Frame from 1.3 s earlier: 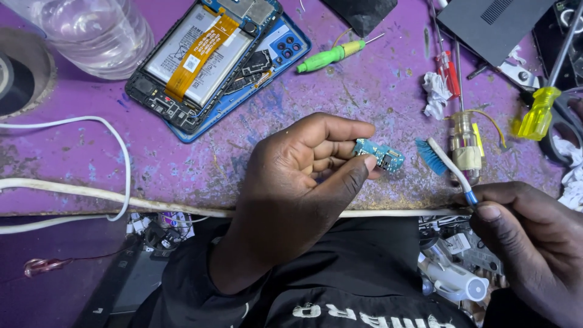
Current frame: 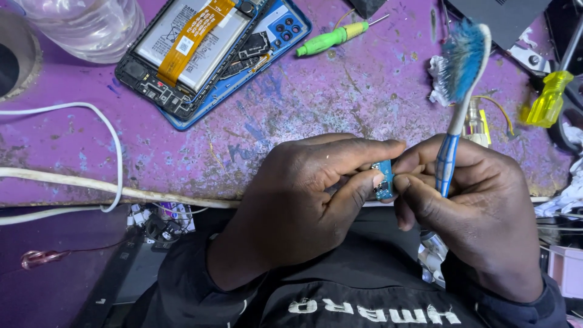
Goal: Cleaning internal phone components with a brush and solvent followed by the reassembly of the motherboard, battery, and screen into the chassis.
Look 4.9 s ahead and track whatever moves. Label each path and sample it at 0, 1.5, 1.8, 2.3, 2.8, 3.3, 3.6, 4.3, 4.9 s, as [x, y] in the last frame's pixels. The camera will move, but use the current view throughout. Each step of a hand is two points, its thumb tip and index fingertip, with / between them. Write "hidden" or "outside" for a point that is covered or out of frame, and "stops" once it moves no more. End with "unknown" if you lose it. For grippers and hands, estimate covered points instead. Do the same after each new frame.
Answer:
small blue circuit board: [383, 179] [390, 172] [392, 175] [391, 176] [390, 176] [392, 175] [394, 172] stops
blue and white toothbrush: [451, 138] [446, 133] [449, 131] [447, 130] [449, 128] [452, 128] [457, 127] [460, 120] [453, 123]
left hand: [378, 176]/[398, 146] [391, 172]/[397, 132] [394, 176]/[400, 139] [391, 177]/[400, 140] [392, 178]/[399, 142] [392, 177]/[401, 141] [389, 174]/[399, 140] [386, 171]/[396, 134] [386, 168]/[398, 134]
right hand: [396, 180]/[394, 175] [396, 184]/[392, 165] [396, 178]/[395, 172] [396, 177]/[395, 173] [395, 176]/[397, 178] [402, 171]/[396, 174] [416, 163]/[395, 166] [426, 157]/[407, 163] [410, 172]/[399, 176]

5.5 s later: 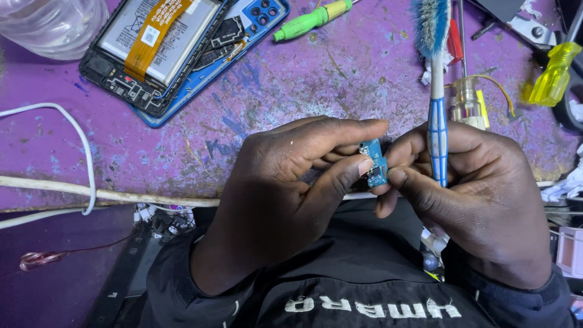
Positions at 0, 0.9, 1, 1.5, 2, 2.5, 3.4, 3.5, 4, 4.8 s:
blue and white toothbrush: [436, 108] [426, 110] [427, 109] [457, 107] [434, 108] [423, 109] [428, 109] [428, 109] [418, 111] [432, 110]
right hand: [387, 172]/[385, 169] [389, 160]/[382, 163] [401, 154]/[381, 156] [425, 136]/[401, 162] [398, 165]/[390, 160] [385, 169]/[384, 175] [392, 167]/[387, 172] [392, 168]/[387, 173] [385, 170]/[388, 180] [403, 165]/[389, 168]

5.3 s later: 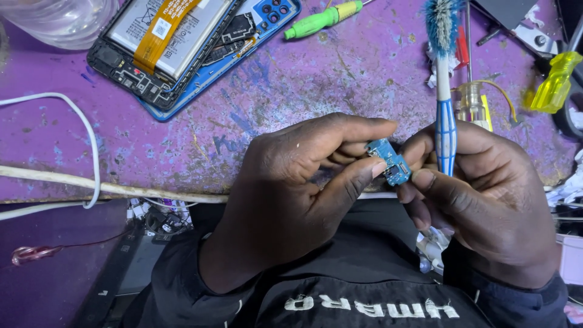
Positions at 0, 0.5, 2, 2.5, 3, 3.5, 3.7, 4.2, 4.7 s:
small blue circuit board: [390, 161] [390, 160] [389, 158] [386, 158] [388, 158] [395, 160] [397, 153] [397, 161] [396, 147]
blue and white toothbrush: [445, 108] [444, 105] [438, 103] [433, 104] [436, 105] [434, 106] [438, 105] [438, 108] [440, 103]
left hand: [380, 165]/[390, 125] [384, 168]/[389, 131] [378, 164]/[384, 132] [386, 164]/[391, 126] [391, 172]/[395, 136] [388, 182]/[416, 128] [390, 182]/[416, 118] [391, 180]/[422, 121] [384, 169]/[420, 109]
right hand: [415, 172]/[402, 164] [408, 172]/[400, 164] [412, 169]/[398, 160] [405, 167]/[394, 166] [403, 165]/[398, 163] [400, 166]/[398, 168] [401, 164]/[398, 168] [401, 156]/[393, 179] [409, 158]/[394, 153]

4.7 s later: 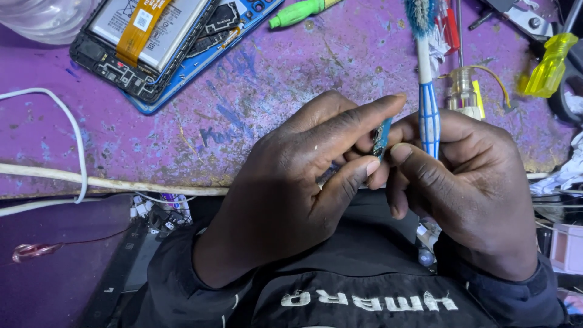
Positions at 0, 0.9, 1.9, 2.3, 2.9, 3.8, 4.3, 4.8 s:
small blue circuit board: [382, 138] [382, 139] [382, 138] [380, 139] [362, 116] [355, 120] [358, 118] [360, 119]
blue and white toothbrush: [426, 91] [421, 90] [423, 90] [421, 89] [426, 161] [402, 178] [465, 193] [441, 181]
left hand: [367, 159]/[402, 97] [367, 152]/[399, 97] [368, 154]/[400, 96] [385, 176]/[398, 98] [370, 154]/[366, 77] [369, 151]/[356, 79] [370, 153]/[355, 76] [370, 153]/[358, 80]
right hand: [396, 149]/[382, 143] [394, 150]/[384, 139] [392, 151]/[390, 140] [391, 152]/[390, 141] [428, 199]/[435, 142] [411, 212]/[405, 161] [466, 228]/[463, 176] [450, 218]/[452, 162]

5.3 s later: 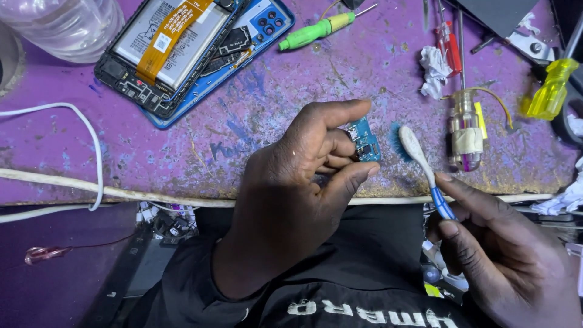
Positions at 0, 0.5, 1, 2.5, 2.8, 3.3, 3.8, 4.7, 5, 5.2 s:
small blue circuit board: [364, 140] [368, 140] [368, 141] [375, 150] [381, 153] [392, 155] [391, 157] [384, 161] stops
blue and white toothbrush: [436, 193] [488, 169] [430, 124] [432, 135] [424, 136] [426, 132] [422, 130] [425, 130] [430, 126] [448, 146]
left hand: [372, 173]/[362, 105] [375, 173]/[363, 105] [376, 171]/[367, 103] [379, 181]/[379, 117] [394, 179]/[384, 117] [388, 189]/[398, 116] [393, 190]/[393, 125] [389, 185]/[384, 126] stops
right hand: [445, 228]/[445, 176] [446, 208]/[437, 181] [398, 161]/[390, 149] [391, 168]/[390, 154] [396, 172]/[386, 156] [400, 174]/[408, 201] [401, 172]/[407, 203] [417, 169]/[394, 168] [450, 156]/[400, 153] [460, 177]/[419, 163]

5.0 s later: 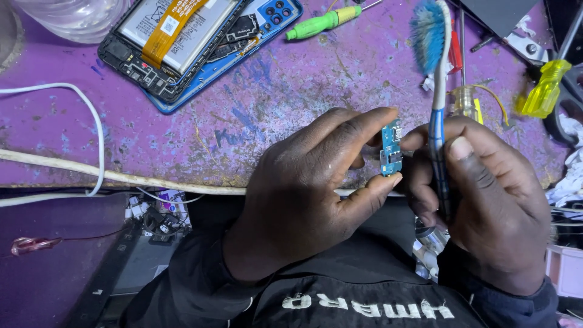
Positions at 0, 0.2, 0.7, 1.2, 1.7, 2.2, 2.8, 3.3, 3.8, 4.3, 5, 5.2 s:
small blue circuit board: [391, 149] [392, 149] [398, 156] [393, 163] [391, 170] [392, 165] [386, 169] [392, 158] [391, 151] [394, 153] [400, 155] [392, 148]
blue and white toothbrush: [437, 117] [454, 136] [505, 187] [467, 197] [448, 193] [528, 177] [431, 184] [480, 188] [432, 194] [422, 192] [428, 189] [422, 196]
left hand: [394, 172]/[394, 111] [396, 173]/[394, 114] [404, 183]/[395, 118] [402, 192]/[391, 125] [402, 196]/[393, 131] [393, 194]/[391, 132] [397, 190]/[390, 131] [398, 190]/[393, 118] [399, 182]/[391, 111] [404, 179]/[394, 115] [407, 186]/[400, 118] [408, 183]/[394, 114]
right hand: [457, 145]/[406, 144] [465, 166]/[424, 154] [523, 200]/[490, 198] [478, 206]/[457, 200] [468, 207]/[456, 194] [533, 187]/[515, 184] [446, 199]/[441, 191] [495, 200]/[471, 202] [444, 209]/[417, 210] [432, 204]/[413, 211] [440, 203]/[412, 215] [434, 208]/[410, 215]

